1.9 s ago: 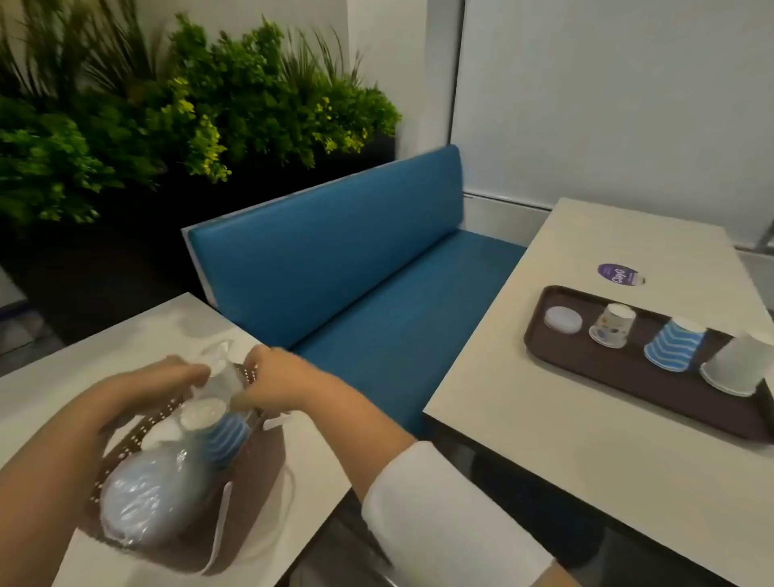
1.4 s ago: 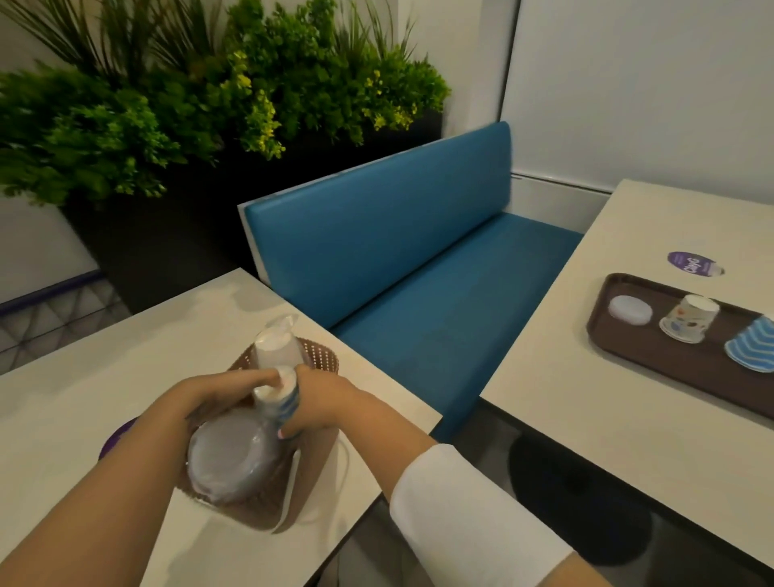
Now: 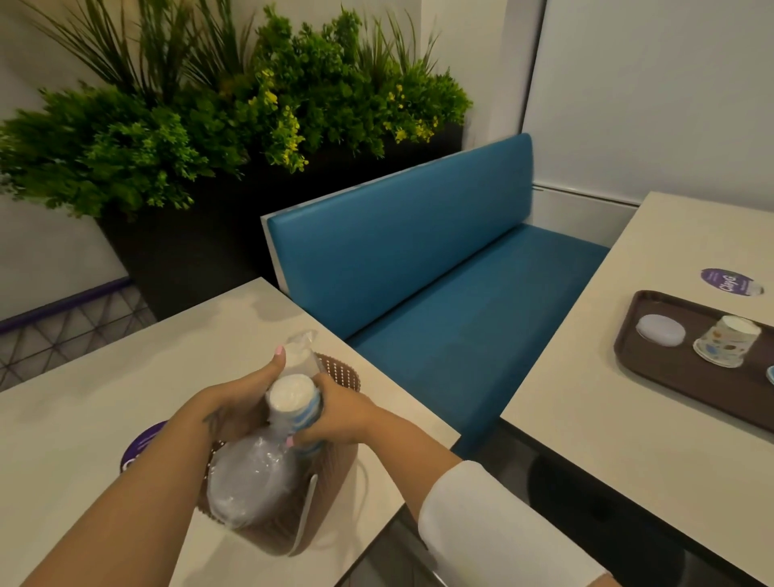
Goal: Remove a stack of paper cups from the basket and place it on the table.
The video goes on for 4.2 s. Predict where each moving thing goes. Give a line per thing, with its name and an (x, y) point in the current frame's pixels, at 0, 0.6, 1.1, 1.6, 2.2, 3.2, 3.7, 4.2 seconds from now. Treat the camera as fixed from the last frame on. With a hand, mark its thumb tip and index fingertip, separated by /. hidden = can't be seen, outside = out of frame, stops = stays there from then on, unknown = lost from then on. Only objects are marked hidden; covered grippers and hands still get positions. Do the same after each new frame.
wrapped stack of blue striped cups: (296, 408) (299, 398) (303, 382) (307, 370) (304, 344) (353, 270) (416, 249) (551, 253)
left hand: (288, 349)/(313, 396) (284, 349)/(292, 381) (273, 371)/(295, 391) (279, 384)/(278, 401) (269, 344)/(289, 382) (290, 308)/(337, 305) (382, 316)/(397, 299) (505, 313)/(512, 318)
right hand: (288, 441)/(303, 383) (268, 420)/(296, 364) (282, 363)/(306, 345) (296, 336)/(313, 340) (274, 324)/(308, 307) (329, 278)/(364, 251) (399, 251)/(424, 233) (529, 261)/(558, 227)

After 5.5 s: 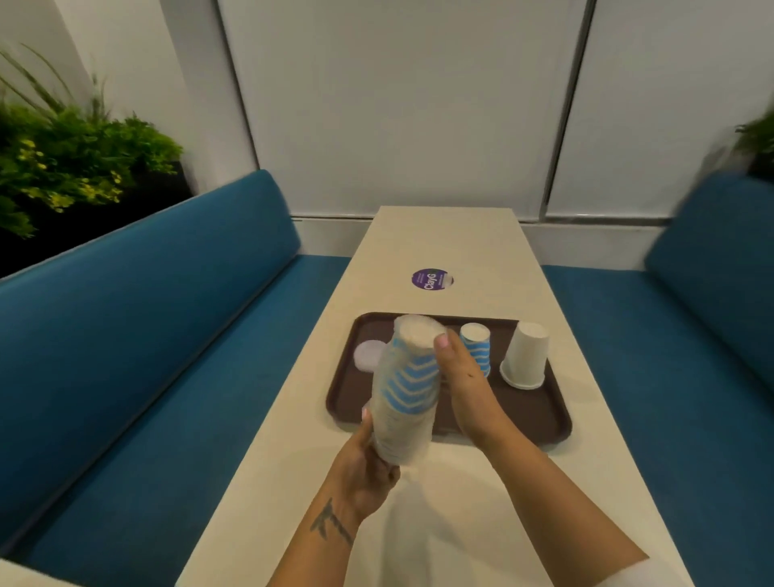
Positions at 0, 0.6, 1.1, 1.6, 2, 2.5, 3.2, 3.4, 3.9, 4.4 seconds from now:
wrapped stack of blue striped cups: (408, 390) (484, 420) (476, 427) (479, 424) (489, 423) (493, 421) (492, 434) stops
left hand: (367, 407)/(400, 413) (483, 428)/(502, 445) (488, 435)/(503, 450) (484, 422)/(496, 442) (478, 410)/(494, 431) (476, 428)/(485, 444) (456, 375)/(486, 417) (500, 380)/(503, 401) (493, 393)/(498, 396) (493, 400)/(453, 368)
right hand: (431, 330)/(413, 329) (502, 444)/(491, 454) (514, 431)/(519, 449) (504, 435)/(502, 458) (512, 438)/(505, 455) (523, 426)/(514, 432) (531, 392)/(516, 435) (526, 390)/(513, 431) (524, 395)/(515, 437) (551, 352)/(545, 363)

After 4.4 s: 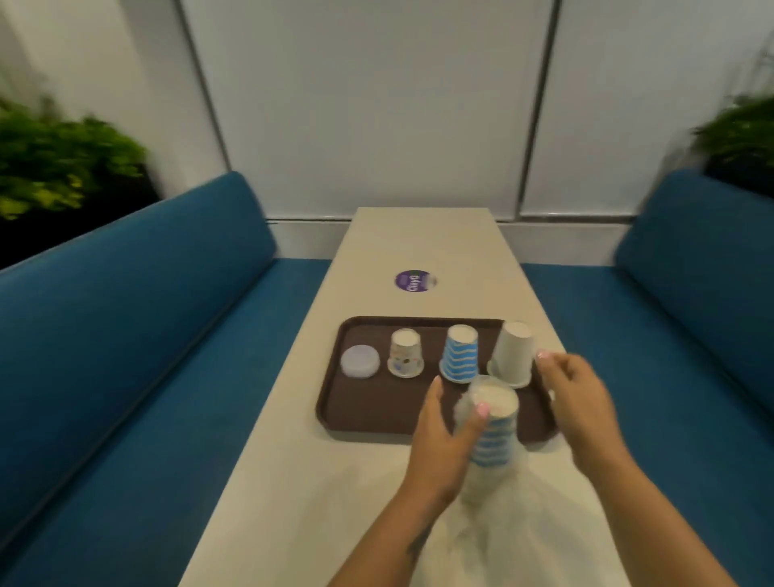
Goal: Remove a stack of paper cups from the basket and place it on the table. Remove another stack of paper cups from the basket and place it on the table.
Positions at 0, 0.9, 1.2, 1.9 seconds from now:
left hand: (486, 404)/(443, 373) outside unknown
right hand: (539, 352)/(534, 363) outside outside (486, 323)/(530, 283)

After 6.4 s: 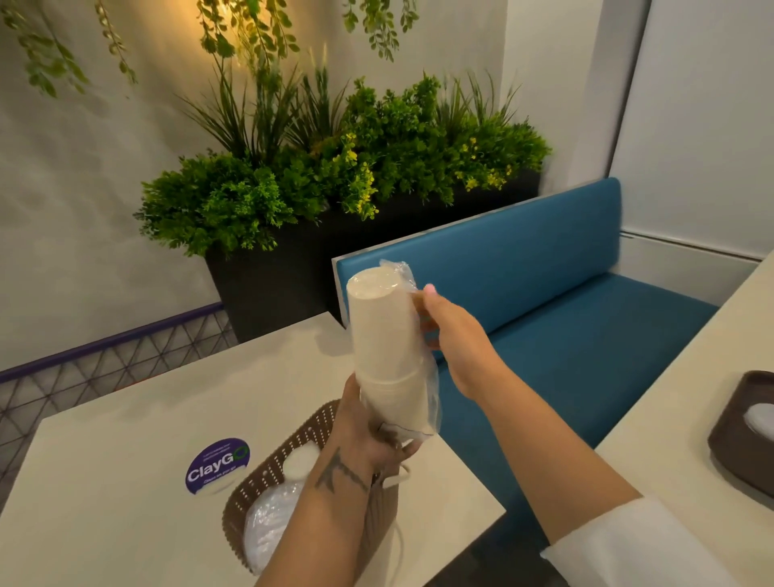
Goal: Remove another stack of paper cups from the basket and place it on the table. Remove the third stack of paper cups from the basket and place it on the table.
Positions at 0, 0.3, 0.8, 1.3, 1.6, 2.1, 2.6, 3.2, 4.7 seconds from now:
wrapped stack of large white cups: (392, 351) (457, 366) (717, 484) outside outside outside outside outside hidden
left hand: (370, 369)/(394, 387) (452, 379)/(478, 409) (696, 496)/(736, 571) outside outside outside outside outside (422, 438)/(378, 370)
right hand: (425, 285)/(393, 292) (475, 348)/(449, 337) (737, 571)/(755, 449) outside outside outside outside unknown

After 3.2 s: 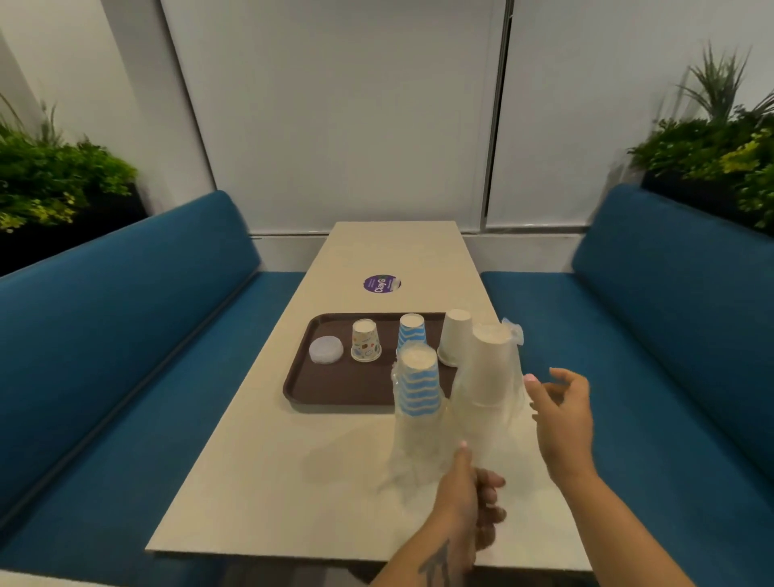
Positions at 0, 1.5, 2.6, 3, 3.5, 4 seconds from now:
left hand: (461, 443)/(501, 483) outside outside outside outside outside
right hand: (528, 374)/(545, 367) outside outside outside outside outside

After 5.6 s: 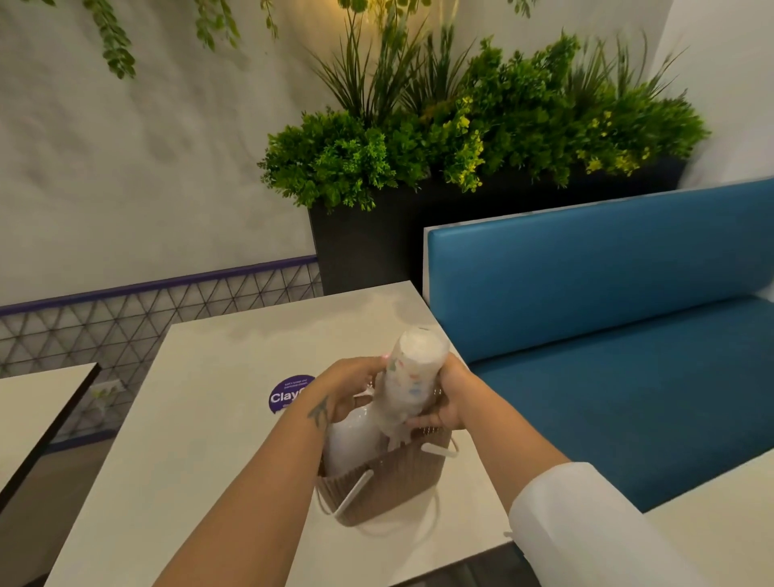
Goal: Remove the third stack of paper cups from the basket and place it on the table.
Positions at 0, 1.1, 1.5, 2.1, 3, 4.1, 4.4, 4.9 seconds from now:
wrapped stack of small patterned cups: (409, 378) (492, 333) (650, 364) outside outside outside stops
left hand: (393, 362)/(392, 371) (478, 294)/(483, 334) (640, 314)/(666, 351) outside outside outside outside (495, 374)/(490, 343)
right hand: (418, 353)/(403, 381) (499, 298)/(485, 335) (763, 327)/(669, 340) outside outside outside outside (509, 382)/(514, 381)

